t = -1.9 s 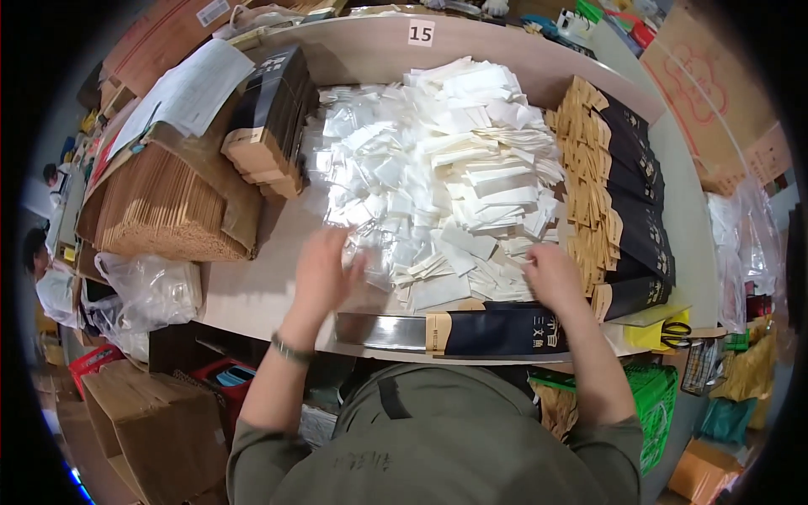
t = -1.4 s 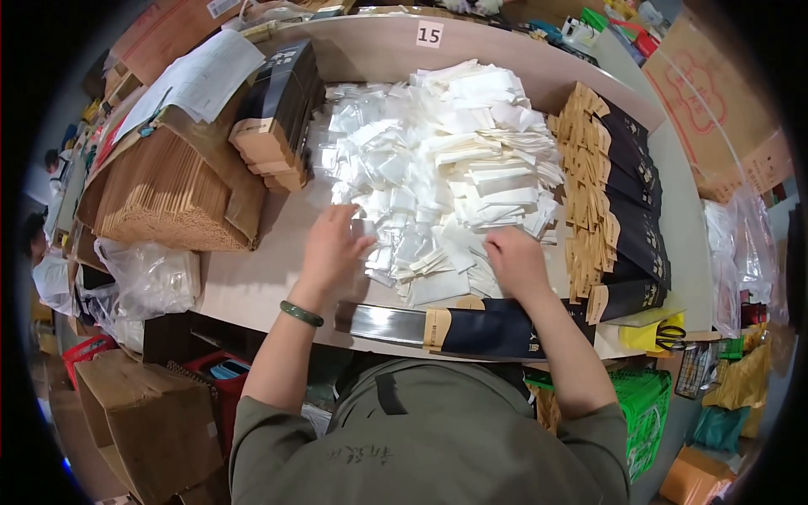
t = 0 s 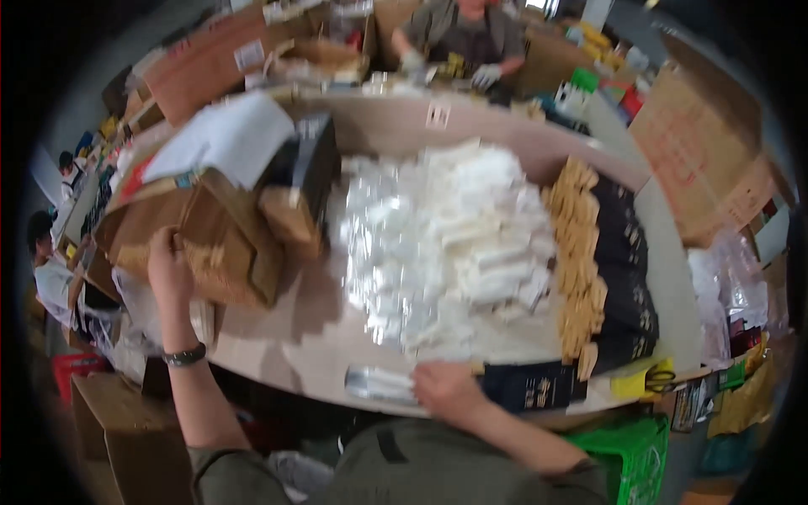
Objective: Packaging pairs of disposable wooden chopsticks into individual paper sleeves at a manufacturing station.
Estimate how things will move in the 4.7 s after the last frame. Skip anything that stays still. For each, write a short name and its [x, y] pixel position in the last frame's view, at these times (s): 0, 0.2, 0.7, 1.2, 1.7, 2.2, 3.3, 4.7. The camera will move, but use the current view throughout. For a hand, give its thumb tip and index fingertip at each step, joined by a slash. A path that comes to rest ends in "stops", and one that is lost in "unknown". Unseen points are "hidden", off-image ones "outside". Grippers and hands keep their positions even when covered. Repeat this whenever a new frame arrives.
metal scoop: [381, 384] [381, 384] [386, 376] [387, 395] [513, 427] [416, 396] [414, 392] [390, 392]
black paper sleeve: [520, 386] [506, 383] [502, 392] [504, 388] [620, 348] stops
black paper sleeve: hidden hidden hidden hidden [537, 379] [531, 382] [490, 388] [516, 383]
pair of wooden chopsticks: hidden [307, 324] [404, 381] hidden hidden hidden hidden hidden
left hand: [179, 247]/[180, 240] [271, 357]/[274, 354] [389, 385]/[387, 376] [381, 397]/[387, 370] [460, 444]/[470, 412] [385, 418]/[387, 377] [391, 389]/[394, 380] [308, 390]/[310, 388]
right hand: [416, 393]/[421, 385] [441, 401]/[447, 387] [435, 409]/[436, 389] [430, 408]/[419, 395] [469, 407]/[470, 382] [455, 383]/[464, 385] [461, 322]/[469, 324] [443, 412]/[450, 395]

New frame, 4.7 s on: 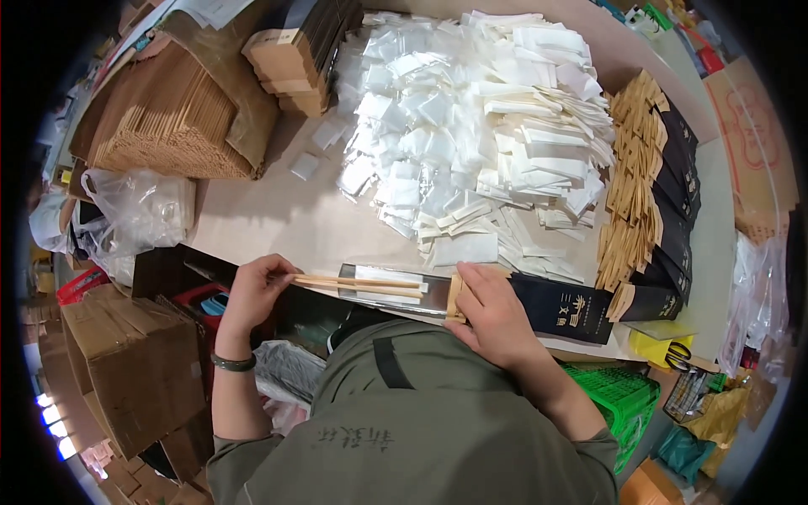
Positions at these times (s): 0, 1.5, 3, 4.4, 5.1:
metal scoop: [391, 289] [430, 260] [394, 286] stops
black paper sleeve: [540, 306] [654, 294] stops
black paper sleeve: hidden [574, 309] [522, 307] [522, 307] [536, 305]
folded white napkin: [465, 249] hidden [456, 246] [396, 285] [395, 283]
left hand: [295, 279]/[298, 276] [394, 299]/[389, 267] [313, 189]/[309, 172] [170, 96]/[171, 84] [296, 280]/[299, 278]
right hand: [451, 323]/[464, 304] [483, 296]/[497, 296] [491, 246]/[493, 243] [426, 294]/[430, 289] [456, 322]/[466, 299]

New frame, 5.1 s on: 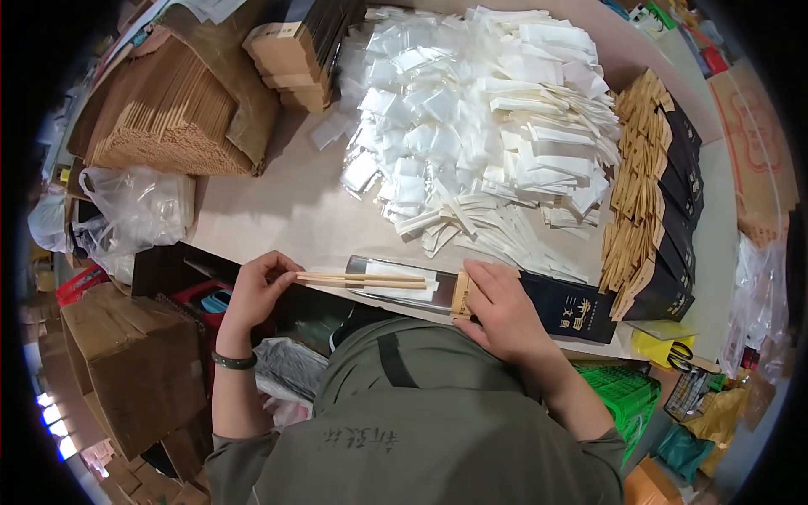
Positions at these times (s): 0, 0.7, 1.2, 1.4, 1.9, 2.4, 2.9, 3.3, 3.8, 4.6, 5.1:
metal scoop: [399, 284] [402, 283] [525, 306] [513, 318] [410, 291] [400, 286] [425, 281] [397, 268] [397, 268] [397, 268] [401, 250]
black paper sleeve: [542, 304] [540, 315] [660, 295] stops
black paper sleeve: hidden hidden [599, 309] [594, 315] [541, 300] [541, 304] [541, 304] [541, 304] [541, 304] [547, 303] [538, 306]
pair of wooden chopsticks: hidden hidden hidden hidden hidden hidden hidden hidden hidden [385, 269] [418, 255]
left hand: [299, 276]/[302, 274] [410, 308]/[416, 253] [459, 348]/[472, 307] [451, 347]/[465, 314] [396, 315]/[407, 267] [404, 196]/[405, 176] [396, 273]/[401, 256] [162, 74]/[159, 62] [192, 75]/[188, 77] [317, 259]/[314, 258] [396, 249]/[396, 238]
right hand: [461, 320]/[472, 297] [454, 313]/[456, 290] [530, 311]/[533, 287] [491, 303]/[501, 283] [444, 283]/[453, 284] [525, 213]/[528, 198] [560, 188]/[562, 186] [519, 219]/[524, 215] [435, 286]/[439, 281] [464, 305]/[477, 284] [457, 307]/[464, 275]

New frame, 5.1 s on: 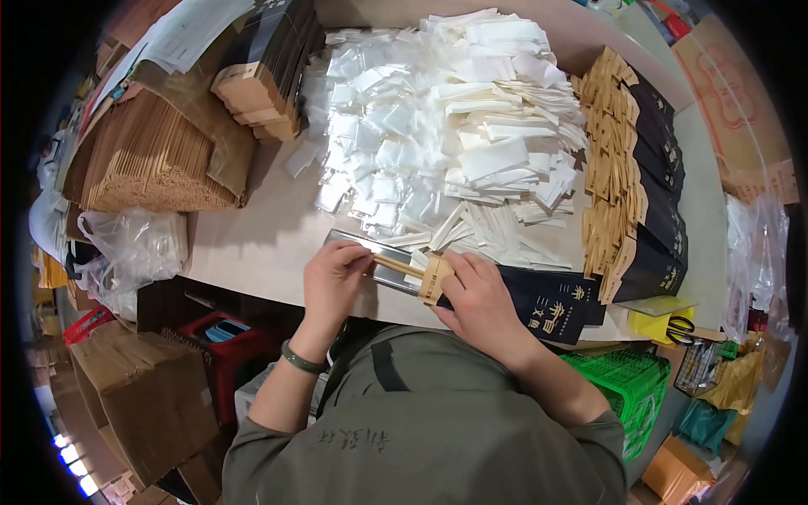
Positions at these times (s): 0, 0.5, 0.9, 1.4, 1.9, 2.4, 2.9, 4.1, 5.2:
metal scoop: [381, 263] [413, 280] [411, 283] [410, 281] [528, 331] [423, 287] [415, 305] [397, 295] [385, 296]
black paper sleeve: [521, 300] [588, 268] [625, 279] [608, 251] hidden hidden hidden hidden hidden
black paper sleeve: hidden hidden [519, 301] [519, 301] [559, 295] [546, 302] [534, 298] stops
folded white napkin: hidden hidden hidden hidden hidden hidden hidden [446, 192] [397, 296]
left hand: [378, 263]/[376, 253] [374, 289]/[371, 263] [382, 312]/[367, 282] [385, 310]/[370, 282] [460, 349]/[466, 330] [385, 317]/[382, 278] [375, 322]/[392, 279] [381, 311]/[352, 302] [379, 303]/[367, 283]
right hand: [442, 311]/[443, 280] [496, 276]/[506, 270] [629, 294]/[657, 224] [629, 191]/[640, 136] [477, 302]/[477, 282] [466, 293]/[477, 296] [451, 293]/[461, 296] [436, 231]/[440, 228] [448, 273]/[449, 270]

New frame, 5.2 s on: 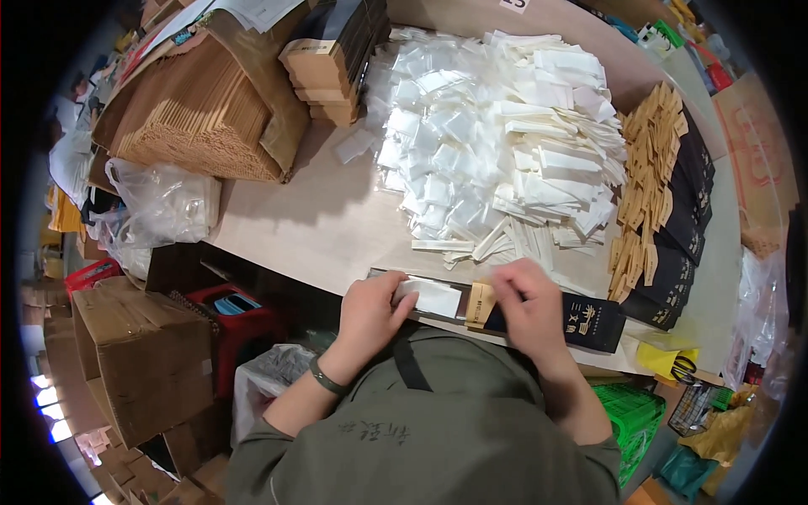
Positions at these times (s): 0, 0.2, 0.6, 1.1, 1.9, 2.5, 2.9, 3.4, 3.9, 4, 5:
metal scoop: [418, 294] [401, 285] [415, 288] [415, 288] [421, 270] [450, 247] [523, 307] [440, 301] [404, 283] stops
black paper sleeve: [568, 319] [568, 319] [568, 319] [553, 310] [554, 330] [665, 305] [665, 305] [665, 305] [665, 305] [665, 305] hidden
black paper sleeve: hidden hidden hidden hidden hidden [556, 314] [585, 322] [571, 312] [554, 315] stops
pair of wooden chopsticks: hidden hidden hidden [337, 243] [462, 292] hidden hidden hidden hidden hidden hidden
folded white napkin: [432, 297] [407, 285] [424, 289] [424, 289] [467, 297] hidden hidden hidden hidden hidden hidden
left hand: [411, 300]/[402, 279] [385, 279]/[368, 261] [237, 112]/[234, 108] [283, 265]/[287, 264] [445, 285]/[446, 276] [415, 292]/[397, 271] [459, 340]/[461, 321] [409, 320]/[423, 277] [355, 167]/[351, 150] [352, 178]/[351, 162] [182, 99]/[178, 89]
right hand: [488, 282]/[489, 279] [426, 299]/[430, 293] [460, 304]/[464, 286] [474, 327]/[483, 302] [477, 331]/[487, 306] [604, 241]/[614, 241] [492, 316]/[506, 296] [476, 299]/[484, 303] [508, 247]/[512, 246] [509, 247]/[517, 248] [575, 188]/[578, 186]

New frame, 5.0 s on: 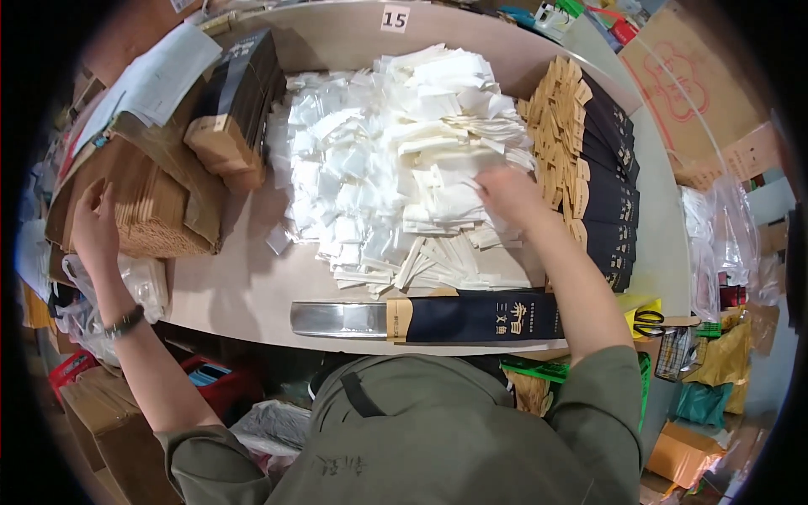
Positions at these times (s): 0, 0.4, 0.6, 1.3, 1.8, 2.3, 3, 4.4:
metal scoop: [340, 319] [340, 319] [340, 319] [340, 319] [339, 307] [447, 316] [375, 333] [349, 313]
black paper sleeve: [470, 317] [470, 317] [470, 317] [472, 316] [486, 322] [594, 276] stops
black paper sleeve: hidden hidden hidden hidden hidden [551, 309] [490, 314] [485, 309]
pair of wooden chopsticks: hidden [131, 161] [128, 165] [353, 320] hidden hidden hidden hidden
folded white napkin: [460, 197] [443, 218] [357, 314] [350, 317] hidden hidden hidden hidden
left hand: [118, 187]/[113, 178] [126, 191]/[124, 180] [124, 211]/[123, 203] [312, 320]/[306, 318] [387, 346]/[379, 297] [412, 371]/[411, 340] [351, 357]/[355, 312] [122, 183]/[116, 179]
right hand: [484, 188]/[487, 186] [449, 243]/[457, 248] [382, 309]/[389, 308] [400, 342]/[402, 320] [402, 331]/[397, 316] [486, 331]/[493, 303] [411, 319]/[421, 319] [378, 312]/[383, 310]

